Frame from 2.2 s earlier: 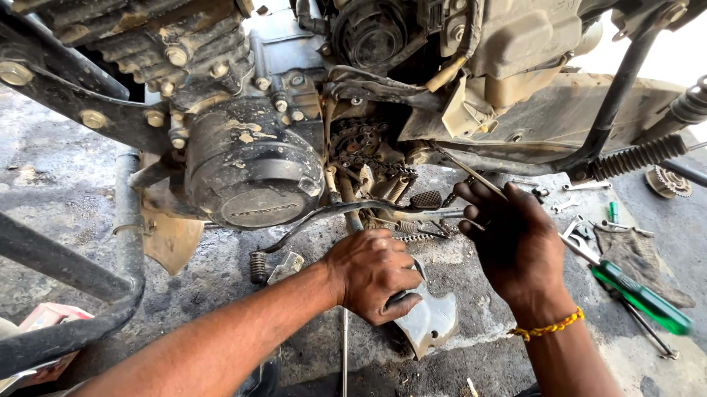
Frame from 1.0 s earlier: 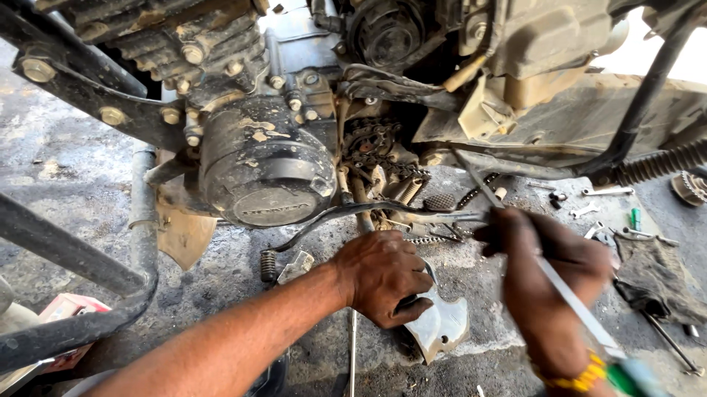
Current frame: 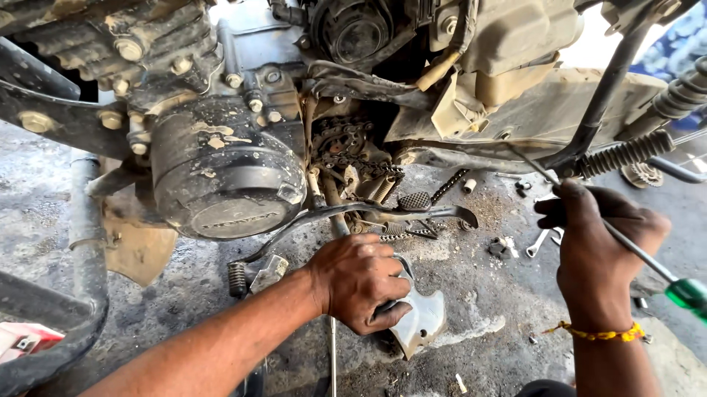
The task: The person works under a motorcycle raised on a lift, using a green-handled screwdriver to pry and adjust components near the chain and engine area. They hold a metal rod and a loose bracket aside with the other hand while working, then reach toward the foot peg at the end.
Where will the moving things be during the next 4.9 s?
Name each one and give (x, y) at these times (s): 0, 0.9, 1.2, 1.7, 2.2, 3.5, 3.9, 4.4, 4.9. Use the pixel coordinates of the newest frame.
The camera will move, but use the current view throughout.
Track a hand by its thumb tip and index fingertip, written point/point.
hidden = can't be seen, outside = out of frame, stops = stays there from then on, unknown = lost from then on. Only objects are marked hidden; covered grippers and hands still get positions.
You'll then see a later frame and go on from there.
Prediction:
long green-handled screwdriver: (627, 245) (615, 259) (619, 252) (616, 268) (553, 275) (497, 275) stops
right hand: (567, 184)/(559, 181) (566, 184)/(557, 183) (550, 191)/(538, 193) (548, 191)/(535, 196) (529, 191)/(521, 201) (485, 202)/(500, 210) (482, 203)/(499, 215) (483, 204)/(500, 217) (479, 204)/(499, 222)

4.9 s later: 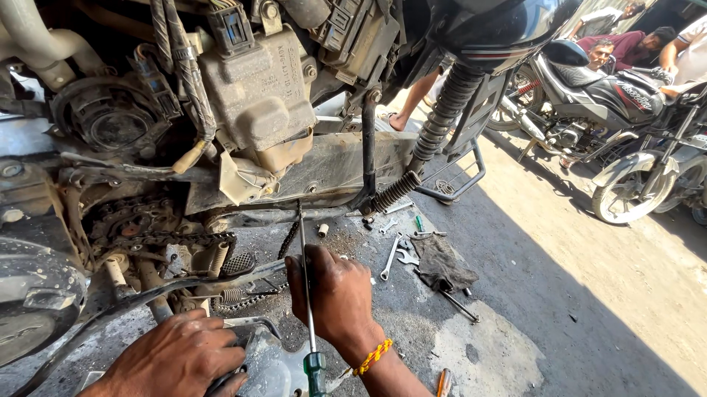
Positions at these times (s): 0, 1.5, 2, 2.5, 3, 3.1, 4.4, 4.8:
left hand: (244, 379)/(223, 374) (243, 381)/(216, 375) (253, 374)/(233, 359) (245, 377)/(217, 372) (246, 380)/(213, 372) (246, 381)/(215, 371) (242, 380)/(209, 374) (253, 375)/(226, 368)

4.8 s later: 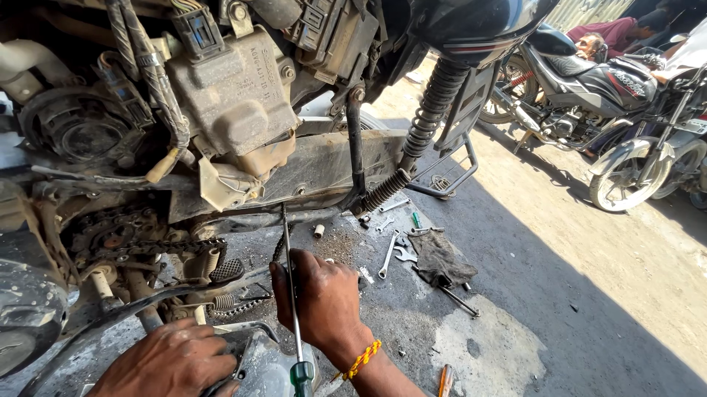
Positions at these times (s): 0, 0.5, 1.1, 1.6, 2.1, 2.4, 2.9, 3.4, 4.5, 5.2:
long green-handled screwdriver: (296, 328) (298, 331) (319, 342) (343, 323) (358, 314) (360, 309) (364, 304) (364, 304) (361, 302) (354, 305)
left hand: (246, 380)/(219, 375) (236, 387)/(215, 380) (229, 391)/(200, 391) (232, 394)/(208, 387) (233, 395)/(208, 389) (233, 393)/(210, 389) (235, 394)/(209, 390) (234, 394)/(207, 391) (234, 387)/(210, 386) (236, 386)/(215, 383)
right hand: (275, 269)/(290, 266) (286, 272)/(297, 267) (276, 268)/(282, 266) (282, 268)/(279, 264) (288, 260)/(282, 263) (290, 257)/(282, 265) (294, 255)/(285, 263) (295, 256)/(285, 263) (293, 255)/(284, 262) (287, 257)/(276, 264)

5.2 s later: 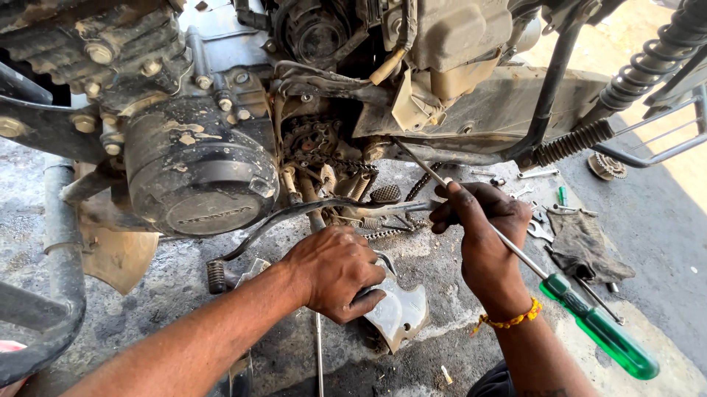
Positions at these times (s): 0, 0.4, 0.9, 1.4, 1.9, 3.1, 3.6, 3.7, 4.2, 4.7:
long green-handled screwdriver: (523, 256) (525, 255) (532, 251) (537, 254) (531, 264) (519, 275) (529, 273) (520, 275) (514, 276) (511, 281)
right hand: (456, 188)/(439, 194) (457, 186)/(441, 192) (458, 186)/(442, 193) (457, 189)/(443, 193) (455, 191)/(441, 197) (444, 199)/(435, 201) (448, 196)/(438, 202) (450, 195)/(439, 199) (442, 197)/(434, 198) (438, 198)/(431, 199)

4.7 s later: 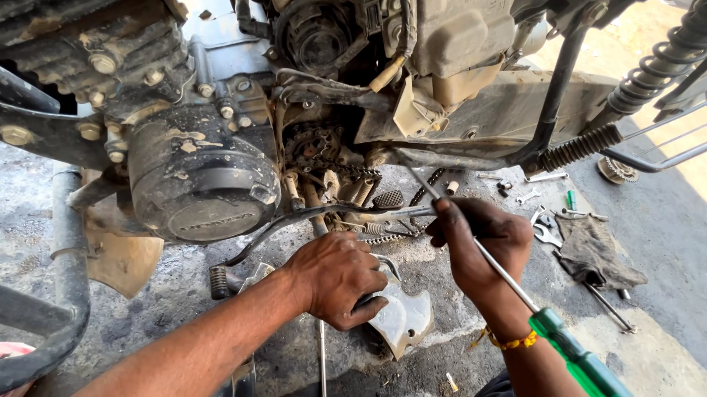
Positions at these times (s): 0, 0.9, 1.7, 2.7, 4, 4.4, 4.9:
long green-handled screwdriver: (518, 290) (499, 292) (497, 297) (500, 289) (505, 288) (512, 288) (518, 291)

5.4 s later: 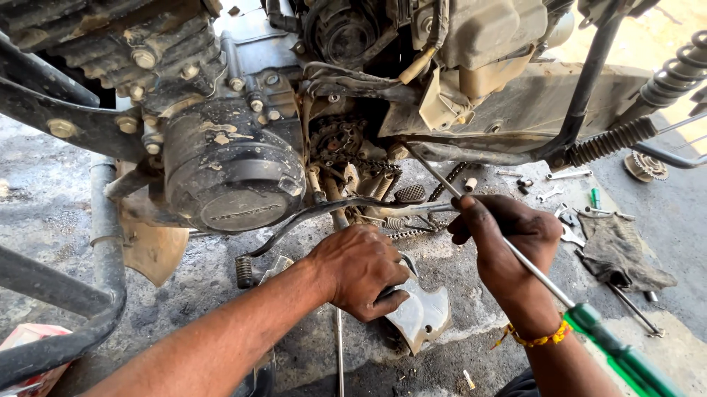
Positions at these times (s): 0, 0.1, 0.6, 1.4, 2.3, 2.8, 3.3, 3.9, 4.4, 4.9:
long green-handled screwdriver: (551, 287) (548, 285) (556, 281) (552, 270) (560, 257) (490, 284) (480, 287) (504, 287) (527, 268) (521, 274)
right hand: (472, 198)/(463, 201) (470, 197)/(462, 200) (470, 202)/(460, 204) (475, 190)/(463, 195) (460, 175)/(449, 187) (421, 195)/(419, 203) (415, 196)/(413, 201) (429, 199)/(418, 219) (444, 179)/(426, 198) (446, 185)/(446, 171)

